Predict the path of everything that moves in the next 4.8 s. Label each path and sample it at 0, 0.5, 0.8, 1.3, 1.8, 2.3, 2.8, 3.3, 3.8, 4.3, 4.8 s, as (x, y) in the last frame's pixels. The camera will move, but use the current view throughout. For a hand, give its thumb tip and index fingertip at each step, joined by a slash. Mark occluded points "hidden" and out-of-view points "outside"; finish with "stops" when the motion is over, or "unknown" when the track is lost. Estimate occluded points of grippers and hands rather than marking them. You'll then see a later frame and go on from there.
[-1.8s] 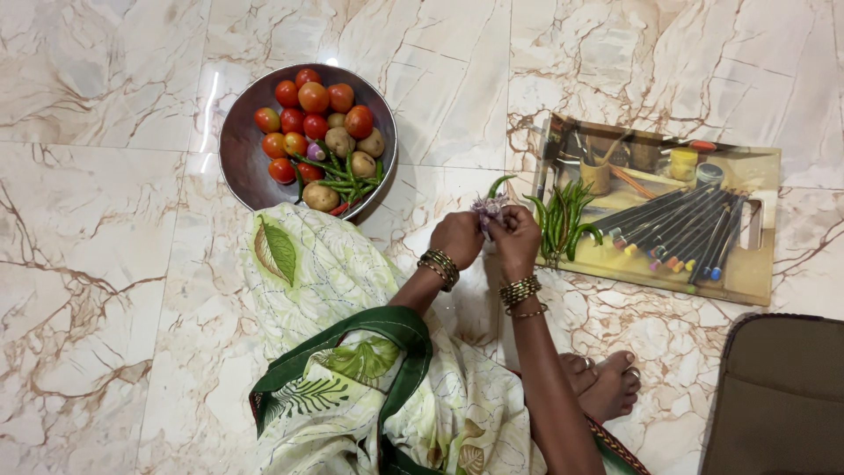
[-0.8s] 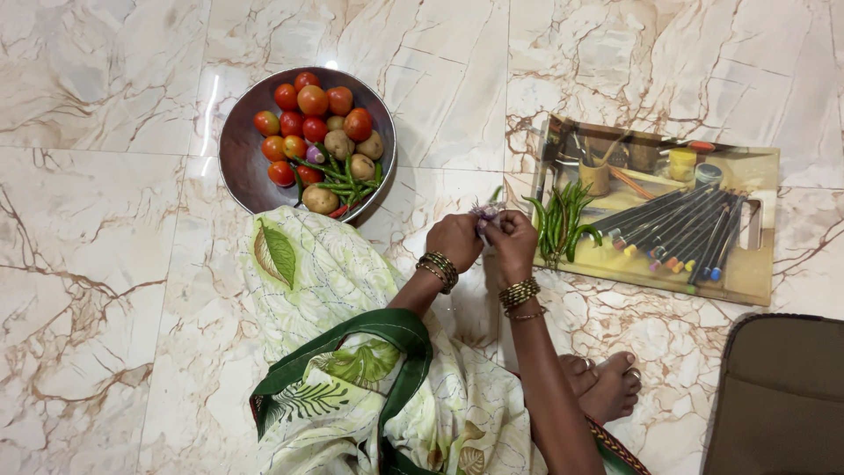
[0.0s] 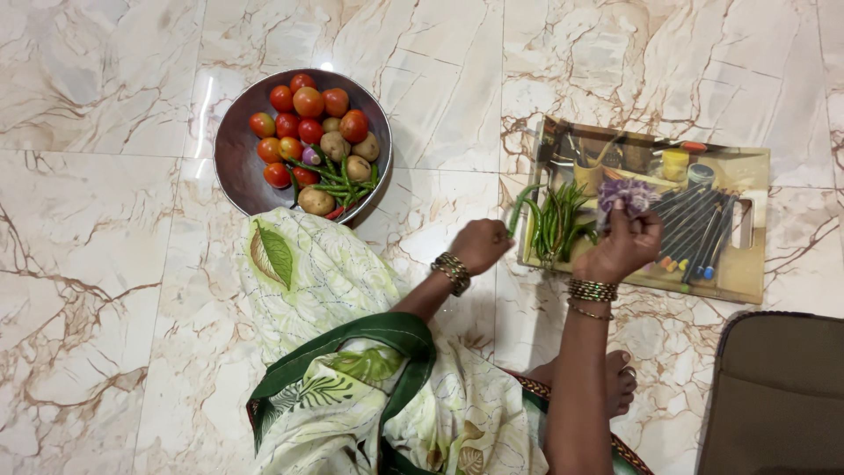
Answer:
purple checked cloth: (624, 199) (643, 197) (626, 196) (609, 194) (529, 197) (509, 196) (484, 196) (472, 203) (489, 205) (480, 218) (492, 225)
left hand: (514, 242)/(504, 245) (536, 232)/(522, 239) (424, 159)/(418, 153) (363, 177)/(331, 154) (475, 188)/(475, 172) (491, 188)/(491, 187) (477, 192)/(478, 189) (466, 187)/(466, 185) (492, 192)/(477, 198) (481, 186)/(475, 187) (444, 166)/(446, 162)
right hand: (620, 203)/(636, 205) (637, 202)/(653, 208) (621, 201)/(637, 207) (603, 200)/(621, 203) (532, 201)/(542, 190) (512, 200)/(517, 194) (491, 203)/(491, 198) (480, 208)/(475, 196) (490, 209)/(498, 200) (487, 212)/(488, 199) (502, 216)/(500, 206)

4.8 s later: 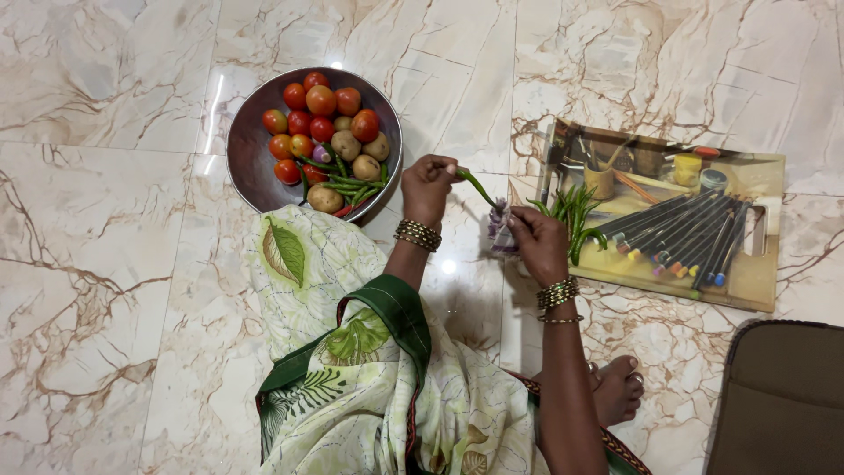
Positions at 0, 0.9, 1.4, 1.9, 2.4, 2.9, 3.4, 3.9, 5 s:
purple checked cloth: (501, 227) (523, 186) (521, 207) (531, 209) (520, 202) (539, 203) (547, 203) (614, 204) (536, 202)
green chili: (476, 185) (541, 193) (546, 185) (545, 182) (544, 178) (542, 207) (540, 236) (547, 241) hidden
left hand: (454, 168)/(455, 164) (502, 199)/(499, 200) (503, 216)/(510, 207) (525, 233)/(521, 236) (506, 221)/(506, 217) (524, 227)/(520, 235) (529, 246)/(524, 243) (525, 251)/(518, 255) (523, 225)/(516, 218)
right hand: (511, 218)/(509, 208) (524, 208)/(527, 197) (533, 204)/(527, 196) (550, 204)/(535, 205) (514, 210)/(524, 190) (546, 203)/(538, 208) (564, 201)/(551, 202) (633, 206)/(618, 196) (549, 201)/(536, 200)

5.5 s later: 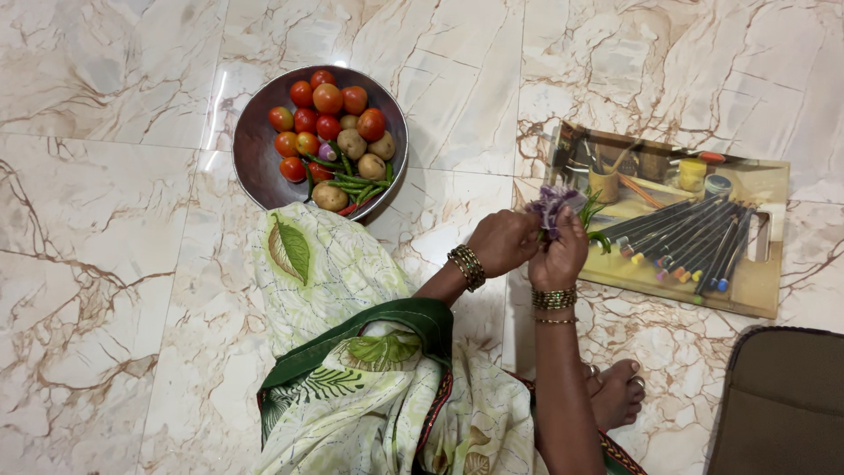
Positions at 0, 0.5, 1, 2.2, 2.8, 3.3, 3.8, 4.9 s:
purple checked cloth: (554, 207) (572, 207) (550, 198) (559, 209) (530, 207) (542, 207) (556, 208) (570, 202)
left hand: (533, 242)/(529, 238) (538, 249)/(535, 242) (535, 230)/(528, 224) (529, 248)/(526, 250) (514, 225)/(507, 221) (522, 231)/(519, 233) (530, 237)/(522, 236) (541, 238)/(530, 240)
right hand: (569, 209)/(557, 204) (589, 207)/(576, 205) (565, 203)/(556, 200) (560, 206)/(557, 205) (525, 212)/(523, 208) (540, 207)/(530, 213) (566, 203)/(555, 209) (568, 203)/(569, 211)

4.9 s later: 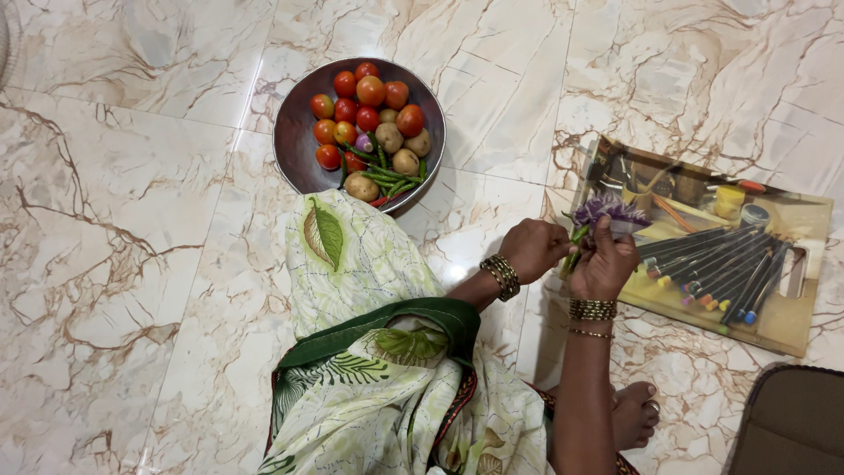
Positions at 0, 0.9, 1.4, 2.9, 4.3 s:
purple checked cloth: (609, 216) (593, 218) (608, 219) (583, 214) (595, 219)
left hand: (576, 249)/(563, 250) (571, 246)/(557, 247) (570, 243)/(568, 252) (554, 230)/(553, 239) (555, 236)/(551, 244)
right hand: (608, 217)/(607, 225) (585, 215)/(585, 216) (614, 215)/(600, 222) (571, 220)/(566, 226) (582, 221)/(584, 228)

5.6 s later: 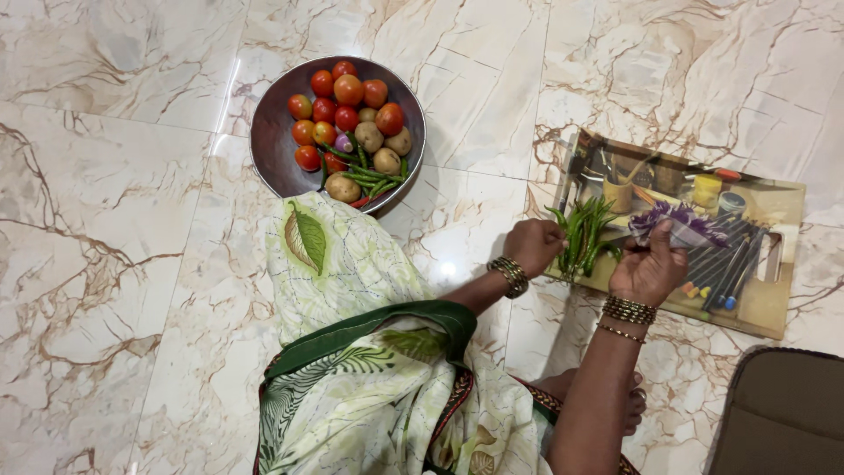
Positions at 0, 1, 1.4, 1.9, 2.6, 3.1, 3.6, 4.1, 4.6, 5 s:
purple checked cloth: (677, 227) (655, 216) (644, 212) (562, 199) (560, 216) (713, 225) (651, 252) (545, 219) (534, 198) (532, 202)
green chili: hidden hidden hidden (477, 163) (530, 204) (660, 345) (671, 288) (495, 168) (528, 158) (535, 170)
left hand: (566, 243)/(562, 240) (387, 156)/(361, 154) (373, 147)/(372, 144) (461, 137)/(442, 108) (511, 195)/(506, 197) (636, 352)/(622, 344) (644, 284)/(629, 285) (483, 180)/(478, 186) (503, 168)/(499, 168) (511, 178)/(508, 175)
right hand: (671, 222)/(664, 234) (643, 214)/(645, 220) (631, 210)/(631, 219) (577, 206)/(566, 203) (561, 224)/(559, 209) (724, 232)/(689, 244) (702, 249)/(668, 232) (565, 213)/(558, 213) (551, 197)/(546, 184) (558, 197)/(537, 187)

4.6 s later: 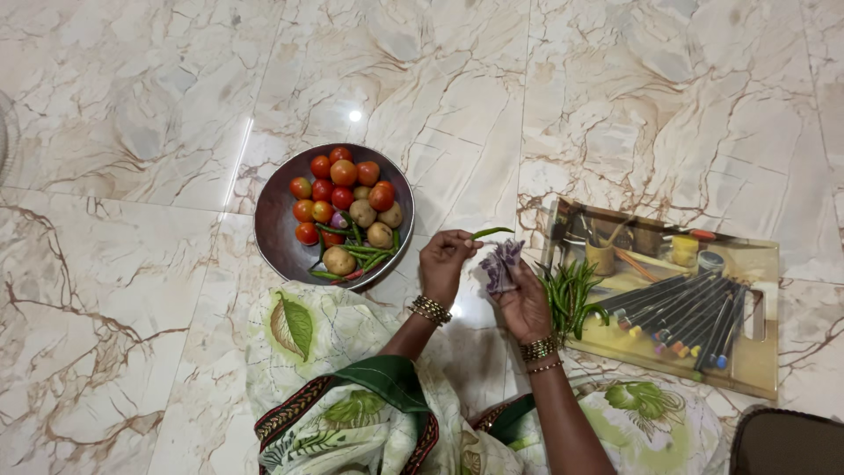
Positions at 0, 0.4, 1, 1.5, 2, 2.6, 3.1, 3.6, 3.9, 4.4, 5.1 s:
purple checked cloth: (501, 267) (502, 270) (529, 258) (473, 266) (485, 278) (483, 282) stops
green chili: (492, 231) (498, 242) (507, 273) hidden hidden hidden hidden hidden (477, 257) (472, 254) (469, 252)
left hand: (469, 240)/(466, 240) (477, 249)/(474, 247) (483, 259)/(479, 260) (470, 262)/(480, 254) (479, 267)/(483, 266) (481, 264)/(480, 263) (482, 258)/(477, 258) (477, 252)/(472, 253) (472, 247)/(467, 250) (465, 240)/(459, 242) (459, 235)/(454, 238)
right hand: (516, 266)/(511, 253) (525, 264)/(506, 255) (551, 260)/(532, 243) (521, 274)/(488, 259) (486, 276)/(494, 261) (486, 276)/(489, 267) stops

